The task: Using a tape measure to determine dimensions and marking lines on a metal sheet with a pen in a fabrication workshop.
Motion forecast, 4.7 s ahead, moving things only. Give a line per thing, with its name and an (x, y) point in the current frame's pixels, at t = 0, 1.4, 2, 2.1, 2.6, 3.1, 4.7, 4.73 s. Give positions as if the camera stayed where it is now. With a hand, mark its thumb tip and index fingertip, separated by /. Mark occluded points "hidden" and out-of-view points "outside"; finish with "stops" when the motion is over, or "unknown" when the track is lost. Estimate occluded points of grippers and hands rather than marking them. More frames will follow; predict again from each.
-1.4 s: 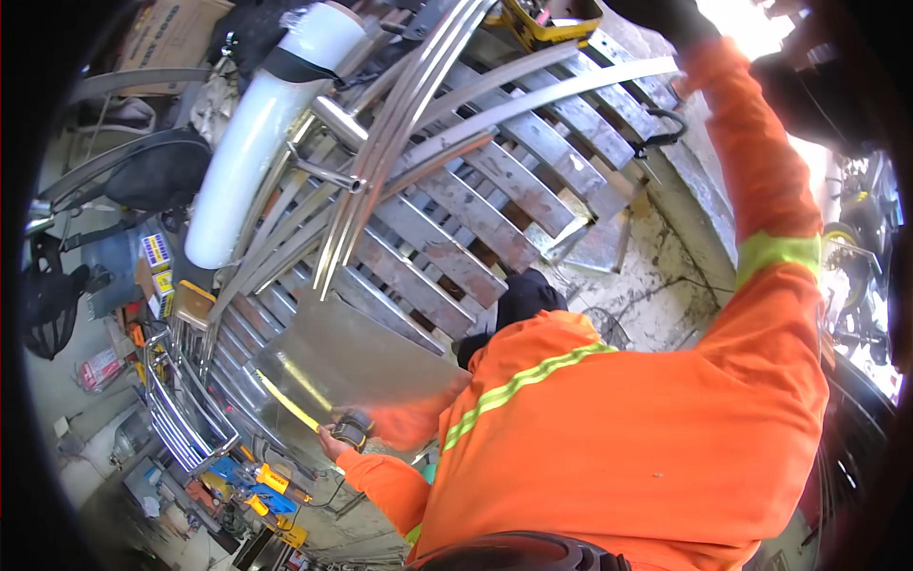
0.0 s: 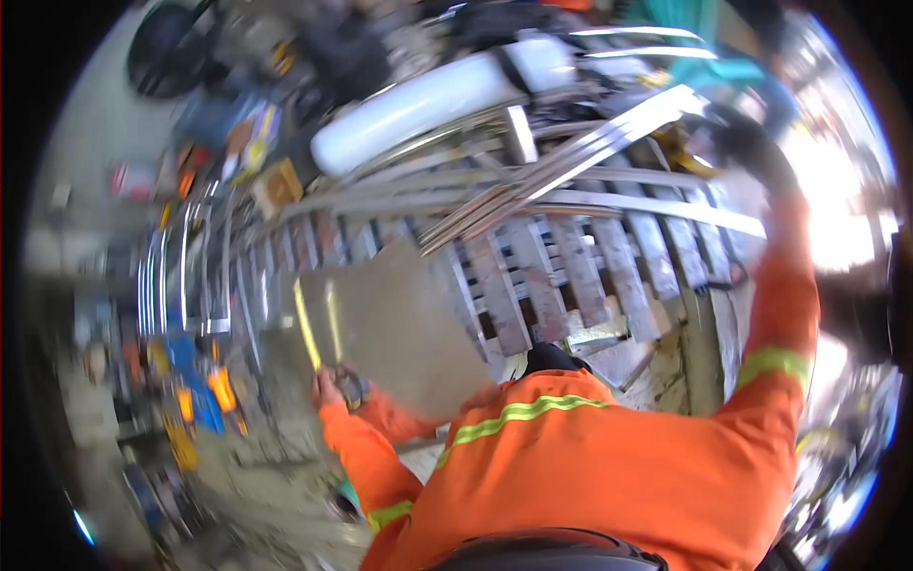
yellow and black tape measure: (347, 388) (408, 390) (343, 422) (336, 432) (396, 453) (399, 455) (407, 455) (407, 454)
rectangular metal sheet: (385, 335) (385, 335) (376, 361) (370, 361) (352, 363) stops
marker pen: hidden hidden (514, 393) (513, 400) (519, 417) (519, 420) (498, 410) (498, 410)
left hand: (318, 367)/(328, 371) (401, 351)/(415, 365) (319, 392)/(333, 398) (315, 403)/(327, 410) (418, 425)/(413, 425) (425, 422)/(413, 426) stops
right hand: (720, 140)/(705, 107) (512, 393)/(524, 375) (501, 390)/(507, 368) (501, 396)/(509, 374) (501, 404)/(507, 384) (501, 399)/(506, 384) (473, 410)/(472, 405) (473, 411)/(472, 405)

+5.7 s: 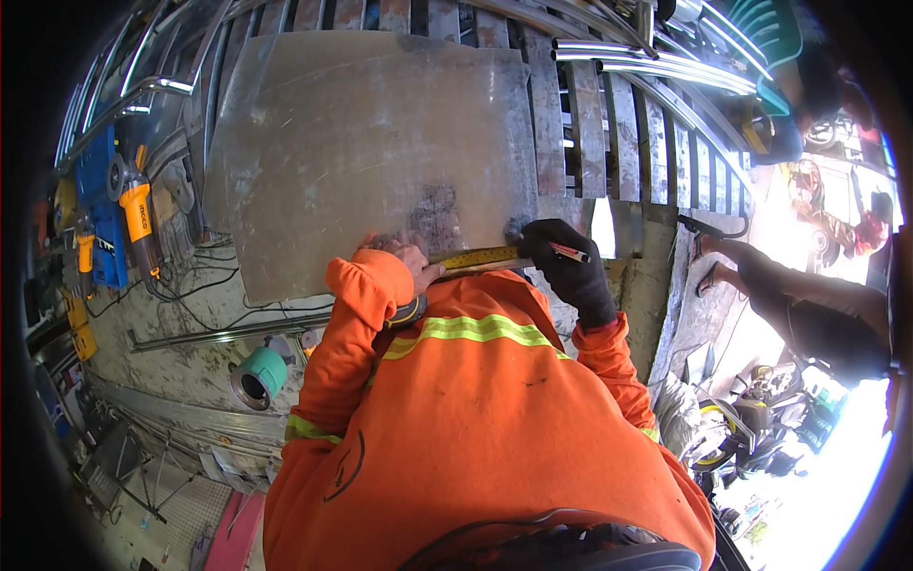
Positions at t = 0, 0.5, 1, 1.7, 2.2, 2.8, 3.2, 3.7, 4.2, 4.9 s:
yellow and black tape measure: (407, 310) (387, 302) (290, 313) (264, 292) (264, 294) (303, 322) (300, 325) (321, 297) (323, 290) (297, 346)
rectangular metal sheet: (379, 160) (379, 160) (379, 160) (379, 160) (379, 160) (425, 154) (426, 151) (407, 154) (420, 158) (405, 162)
marker pen: (568, 253) (560, 249) (546, 253) (542, 260) (544, 258) (591, 220) (582, 216) (579, 220) (577, 213) (628, 251)
left hand: (439, 269)/(411, 277) (422, 265)/(395, 266) (320, 263)/(300, 259) (266, 266)/(244, 266) (267, 270)/(251, 279) (318, 279)/(304, 277) (316, 279)/(302, 277) (313, 274)/(305, 274) (328, 269)/(316, 268) (321, 296)/(310, 315)
right hand: (531, 245)/(529, 237) (533, 240)/(528, 221) (531, 240)/(528, 224) (528, 239)/(534, 224) (535, 235)/(540, 220) (587, 197)/(594, 184) (575, 199)/(586, 186) (573, 198)/(585, 185) (579, 195)/(601, 188) (624, 229)/(635, 221)

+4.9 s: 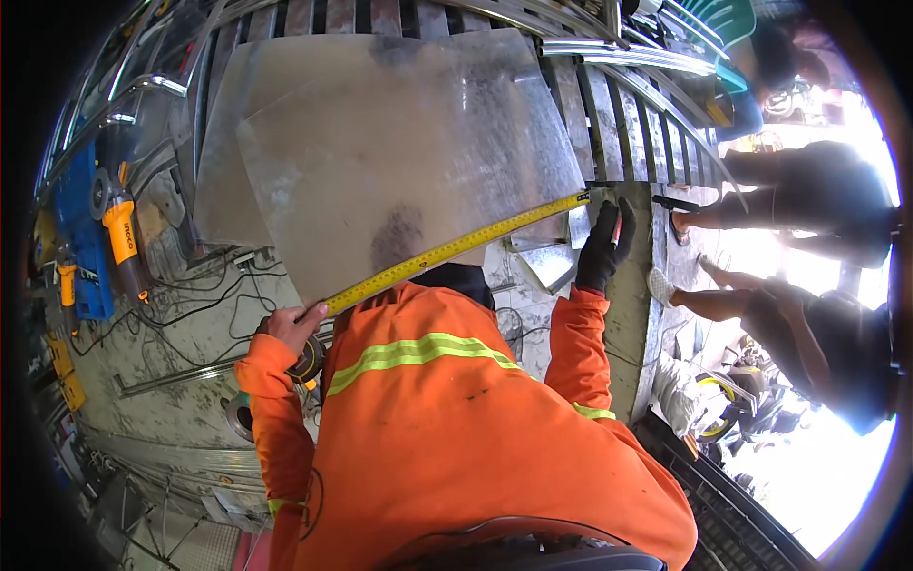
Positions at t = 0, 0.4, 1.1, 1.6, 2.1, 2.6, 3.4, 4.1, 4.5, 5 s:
yellow and black tape measure: (304, 360) (302, 362) (310, 354) (314, 356) (359, 332) stops
rectangular metal sheet: (407, 157) (403, 158) (387, 164) (392, 163) (400, 160) (402, 155) (398, 159) (406, 151) (405, 153) (398, 158)
marker pen: (616, 228) (600, 209) (594, 201) (594, 203) (594, 203) (603, 208) (472, 234) (458, 223) (460, 216) (483, 222)
left hand: (323, 306)/(311, 329) (322, 308)/(302, 327) (329, 302)/(305, 313) (334, 300)/(297, 314) (366, 275)/(348, 286) (366, 276)/(355, 297) stops
right hand: (610, 208)/(618, 200) (584, 192)/(611, 183) (586, 187)/(601, 174) (586, 188)/(600, 175) (585, 188)/(599, 175) (594, 189)/(605, 179) (432, 243)/(424, 238) (432, 244)/(425, 236) (429, 240)/(424, 234) (448, 212)/(440, 216)

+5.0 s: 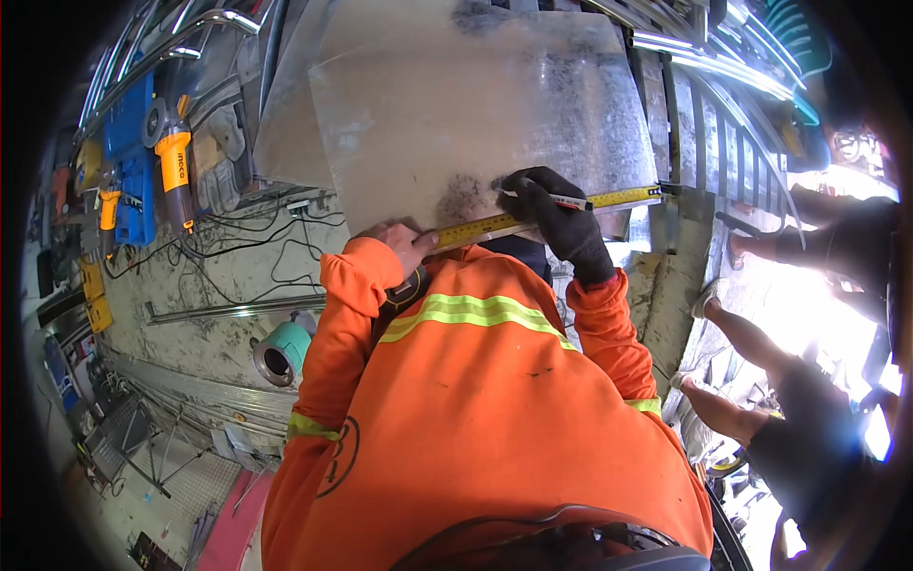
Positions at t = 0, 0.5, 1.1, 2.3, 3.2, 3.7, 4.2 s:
yellow and black tape measure: (405, 290) (407, 291) (401, 289) (402, 289) (402, 288) (395, 286) (384, 280)
marker pen: (556, 200) (580, 198) (575, 200) (576, 201) (576, 200) (577, 201) (559, 200)
left hand: (434, 238)/(415, 250) (434, 237)/(414, 255) (430, 238)/(410, 259) (434, 240)/(407, 259) (433, 240)/(406, 260) (428, 238)/(405, 258) (417, 233)/(390, 257)
right hand: (523, 184)/(513, 186) (547, 198)/(538, 195) (544, 205)/(536, 204) (546, 213)/(536, 207) (547, 215)/(536, 210) (543, 205)/(537, 204) (533, 206)/(527, 201)

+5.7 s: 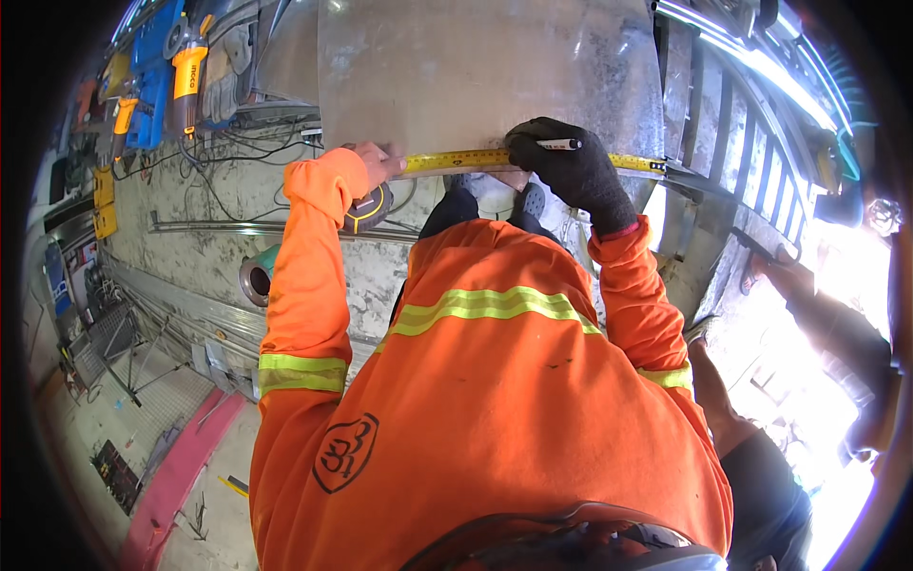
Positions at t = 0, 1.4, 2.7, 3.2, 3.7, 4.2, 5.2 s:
marker pen: (556, 144) (552, 145) (550, 148) (553, 148) (553, 146) (553, 147) (509, 137)
right hand: (523, 158)/(513, 150) (521, 151)/(513, 147) (520, 156)/(513, 151) (521, 155)/(512, 151) (521, 152)/(513, 151) (521, 151)/(513, 149) (480, 158)/(477, 147)

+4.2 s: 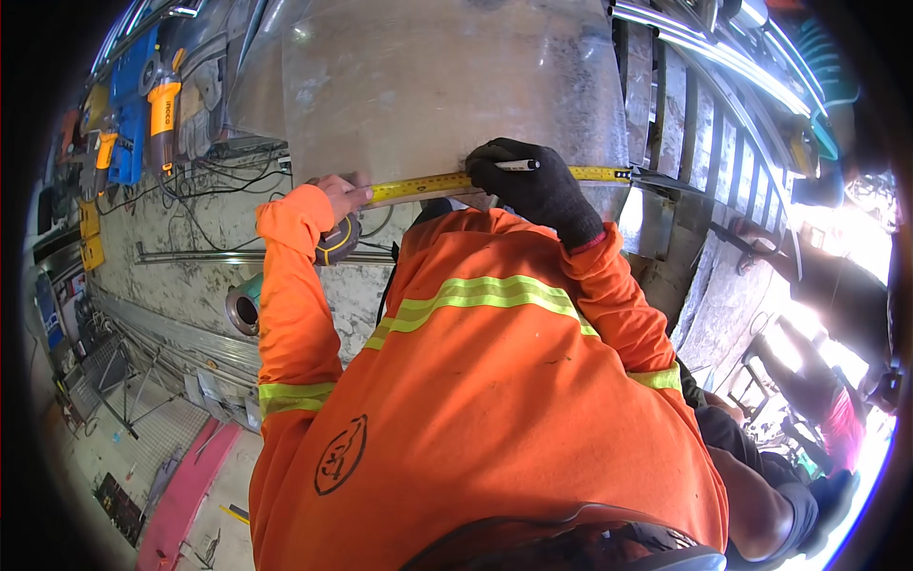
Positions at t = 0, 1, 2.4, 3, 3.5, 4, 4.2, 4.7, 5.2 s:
yellow and black tape measure: (337, 238) (343, 239) (337, 238) (336, 238) (337, 237) (337, 237) (337, 238) (334, 240) (340, 257)
marker pen: (515, 166) (472, 160) (649, 194) (640, 193) (643, 190) (644, 189) (643, 188) (632, 189) (633, 195)
left hand: (369, 191)/(344, 212) (376, 192)/(348, 208) (373, 195)/(350, 217) (371, 194)/(350, 217) (373, 192)/(352, 216) (374, 192)/(352, 217) (374, 191)/(352, 217) (371, 196)/(351, 221) (386, 205)/(368, 223)
right hand: (484, 172)/(476, 171) (444, 183)/(441, 173) (637, 176)/(646, 155) (630, 175)/(640, 157) (632, 171)/(639, 155) (633, 172)/(640, 156) (632, 172)/(639, 156) (631, 179)/(626, 161) (627, 188)/(623, 159)

